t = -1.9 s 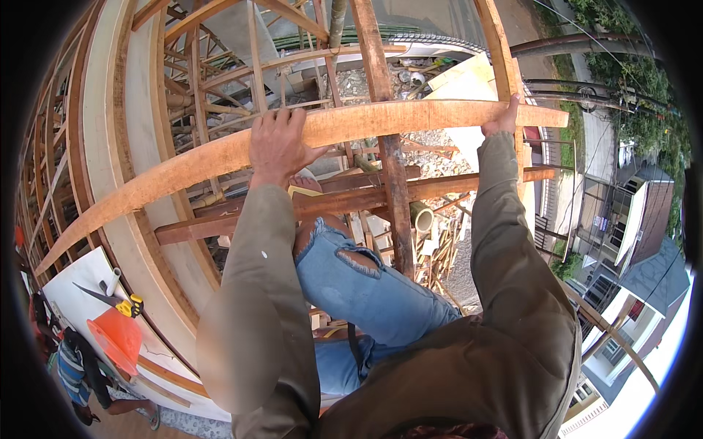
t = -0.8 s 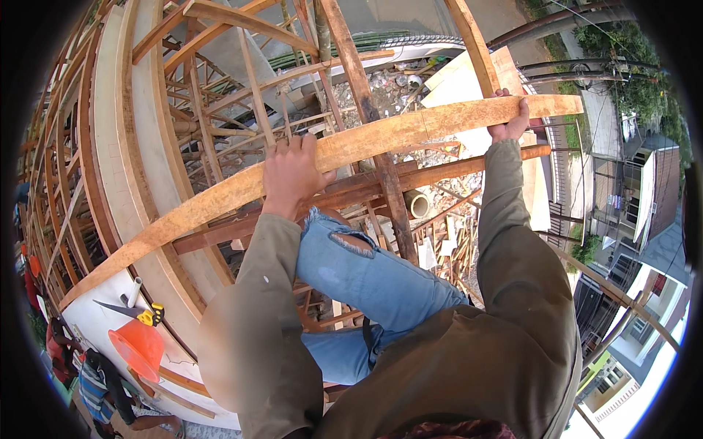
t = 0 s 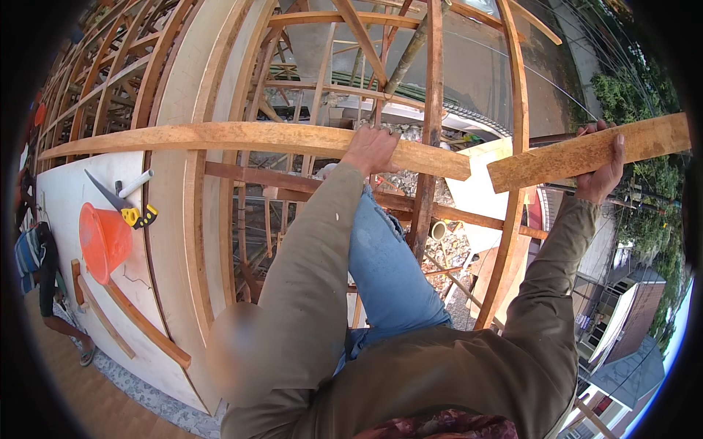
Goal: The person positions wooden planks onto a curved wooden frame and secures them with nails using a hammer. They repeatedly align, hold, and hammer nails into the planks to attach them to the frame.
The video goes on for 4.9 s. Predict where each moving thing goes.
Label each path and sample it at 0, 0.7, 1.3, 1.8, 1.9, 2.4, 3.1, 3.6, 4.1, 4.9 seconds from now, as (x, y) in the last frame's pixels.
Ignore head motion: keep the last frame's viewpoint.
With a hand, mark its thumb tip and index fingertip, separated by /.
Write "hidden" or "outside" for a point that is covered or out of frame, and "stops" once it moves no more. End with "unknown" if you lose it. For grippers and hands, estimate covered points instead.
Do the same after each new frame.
long wooden plank: (258, 136) (209, 113) stops
short wooden plank: (593, 151) (359, 115) (304, 167) (207, 222) (214, 288) (254, 303) (272, 294) (283, 294) (300, 305) (279, 285)
left hand: (397, 170)/(391, 139) (283, 217)/(273, 208) (317, 305)/(308, 298) (276, 304)/(265, 297) (255, 313)/(250, 307) (238, 317)/(244, 304) (270, 291)/(271, 290) (273, 289)/(275, 288) (272, 293)/(276, 293) (279, 289)/(279, 288)
right hand: (618, 138)/(608, 125) (376, 165)/(380, 148) (333, 189)/(332, 167) (207, 245)/(210, 204) (160, 298)/(161, 255) (282, 318)/(282, 304) (316, 313)/(314, 293) (316, 318)/(315, 291) (311, 324)/(314, 301) (326, 308)/(320, 289)

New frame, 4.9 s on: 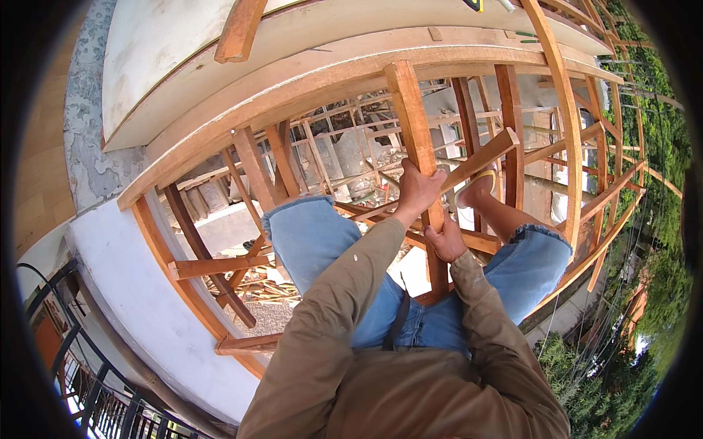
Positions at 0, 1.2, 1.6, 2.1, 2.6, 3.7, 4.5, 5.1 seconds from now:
short wooden plank: (423, 165) (427, 103) (529, 83) (547, 147) (541, 160) (530, 152) (527, 161) (558, 94)
left hand: (441, 170)/(418, 165) (475, 143)/(450, 117) (527, 58)/(513, 52) (561, 132)/(548, 131) (553, 142)/(538, 149) (545, 125)/(528, 127) (544, 126)/(527, 129) (569, 93)/(556, 88)
right hand: (424, 227)/(430, 209) (435, 193)/(453, 159) (548, 142)/(597, 120) (587, 143)/(615, 144) (598, 154)/(615, 146) (582, 133)/(598, 128) (587, 132)/(595, 124) (610, 157)/(621, 152)

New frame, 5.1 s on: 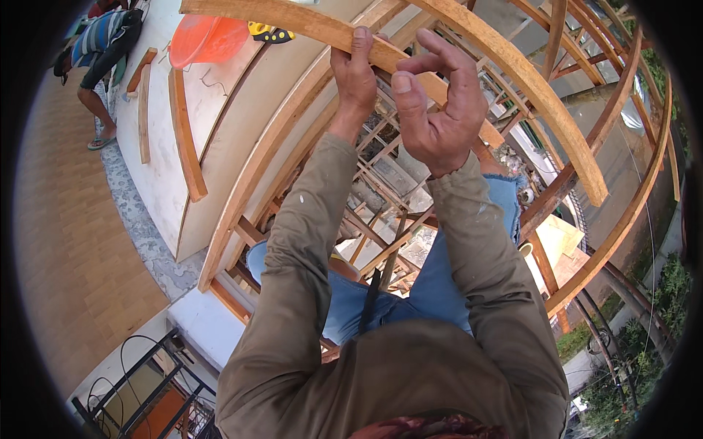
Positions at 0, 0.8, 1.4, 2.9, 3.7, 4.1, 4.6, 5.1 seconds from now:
short wooden plank: (362, 44) (340, 184) (359, 207) (310, 208) (353, 204) (369, 185) (383, 172) (384, 177)
white-handled hammer: (283, 2) (283, 2) (283, 2) hidden (370, 151) (394, 151) (414, 150) (371, 96)
left hand: (359, 34)/(364, 36) (339, 183)/(350, 181) (366, 207)/(370, 206) (309, 210)/(324, 208) (357, 204)/(366, 211) (374, 189)/(379, 194) (387, 172)/(393, 181) (394, 172)/(393, 183)
right hand: (385, 74)/(415, 33) (352, 85)/(360, 55) (309, 45)/(315, 26) outside (397, 190)/(406, 193) (420, 198)/(423, 197) (431, 199)/(435, 195) (397, 130)/(400, 129)

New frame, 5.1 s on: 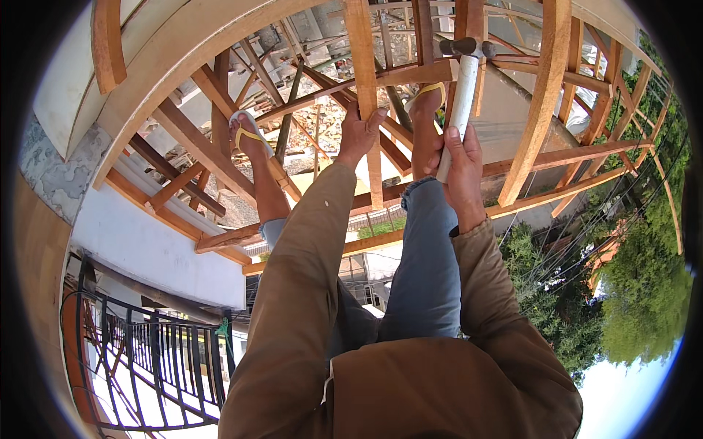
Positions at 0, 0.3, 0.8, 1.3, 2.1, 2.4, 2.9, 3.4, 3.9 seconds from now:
short wooden plank: (368, 101) (369, 102) (367, 104) (357, 105) (348, 108) (285, 133) (286, 131) (285, 132) (296, 122)
white-handled hammer: (462, 101) (473, 79) (443, 57) (355, 55) (354, 65) (366, 108) (357, 190) (345, 236) (355, 205)
left hand: (386, 110)/(369, 106) (387, 116)/(366, 107) (381, 116)/(362, 110) (371, 115)/(355, 111) (358, 120)/(341, 115) (300, 132)/(286, 129) (299, 130)/(289, 128) (298, 130)/(289, 127) (313, 127)/(299, 121)
right hand: (448, 130)/(445, 123) (465, 102)/(478, 84) (411, 81)/(428, 56) (383, 80)/(394, 55) (364, 91)/(378, 68) (381, 137)/(393, 118) (363, 205)/(371, 191) (387, 238)/(370, 219) (399, 209)/(381, 194)

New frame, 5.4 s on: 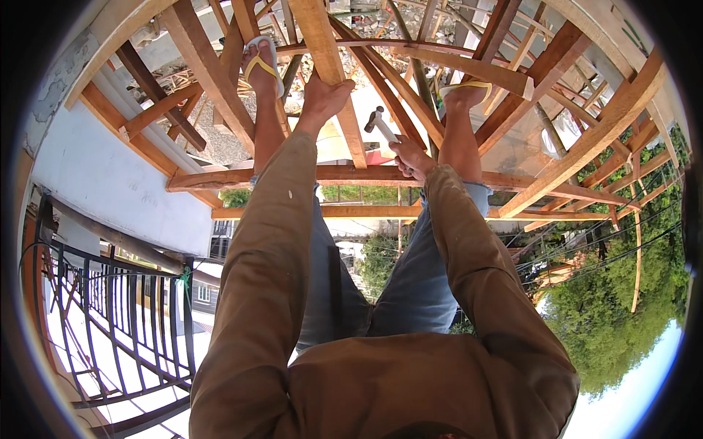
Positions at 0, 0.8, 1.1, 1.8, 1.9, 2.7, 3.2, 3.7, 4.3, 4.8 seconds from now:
short wooden plank: (334, 77) (333, 77) (332, 76) (333, 78) (333, 79) (336, 76) (342, 69) (351, 45) outside (368, 56)
white-handled hammer: (387, 133) (375, 143) (378, 141) (376, 148) (386, 140) (385, 182) (280, 75) (240, 53) (224, 24) (221, 15)
left hand: (352, 81)/(336, 69) (351, 82)/(335, 68) (350, 83)/(336, 71) (352, 87)/(335, 71) (353, 88)/(337, 73) (354, 86)/(333, 73) (363, 79)/(345, 67) (357, 65)/(353, 63) (380, 78)/(360, 62) (379, 76)/(361, 60)
right hand: (389, 148)/(386, 144) (381, 152)/(379, 153) (381, 154)/(380, 154) (378, 159)/(379, 158) (381, 162)/(382, 161) (382, 189)/(381, 195) (323, 125)/(313, 72) (293, 84)/(258, 45) (262, 65)/(230, 22) (262, 36)/outside

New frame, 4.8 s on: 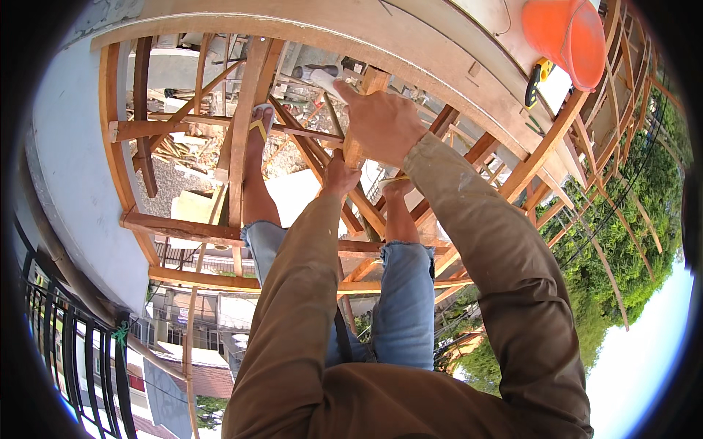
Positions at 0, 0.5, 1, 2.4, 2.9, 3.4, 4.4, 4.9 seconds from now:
short wooden plank: (354, 148) (353, 158) (353, 154) (340, 147) (337, 148) (340, 148) (343, 147) (339, 140)
white-handled hammer: (330, 85) (327, 85) (358, 92) (351, 250) (347, 260) (334, 257) (334, 258) (394, 130)
left hand: (359, 165)/(346, 150) (367, 167)/(346, 151) (356, 168)/(344, 157) (362, 117)/(347, 116) (357, 121)/(343, 116) (363, 122)/(347, 115) (364, 129)/(349, 120) (354, 145)/(341, 136)
right hand: (357, 118)/(346, 80) (356, 121)/(343, 86) (370, 121)/(361, 88) (347, 257)/(348, 251) (339, 264)/(340, 260) (338, 264)/(338, 258) (342, 265)/(341, 260) (398, 136)/(390, 132)

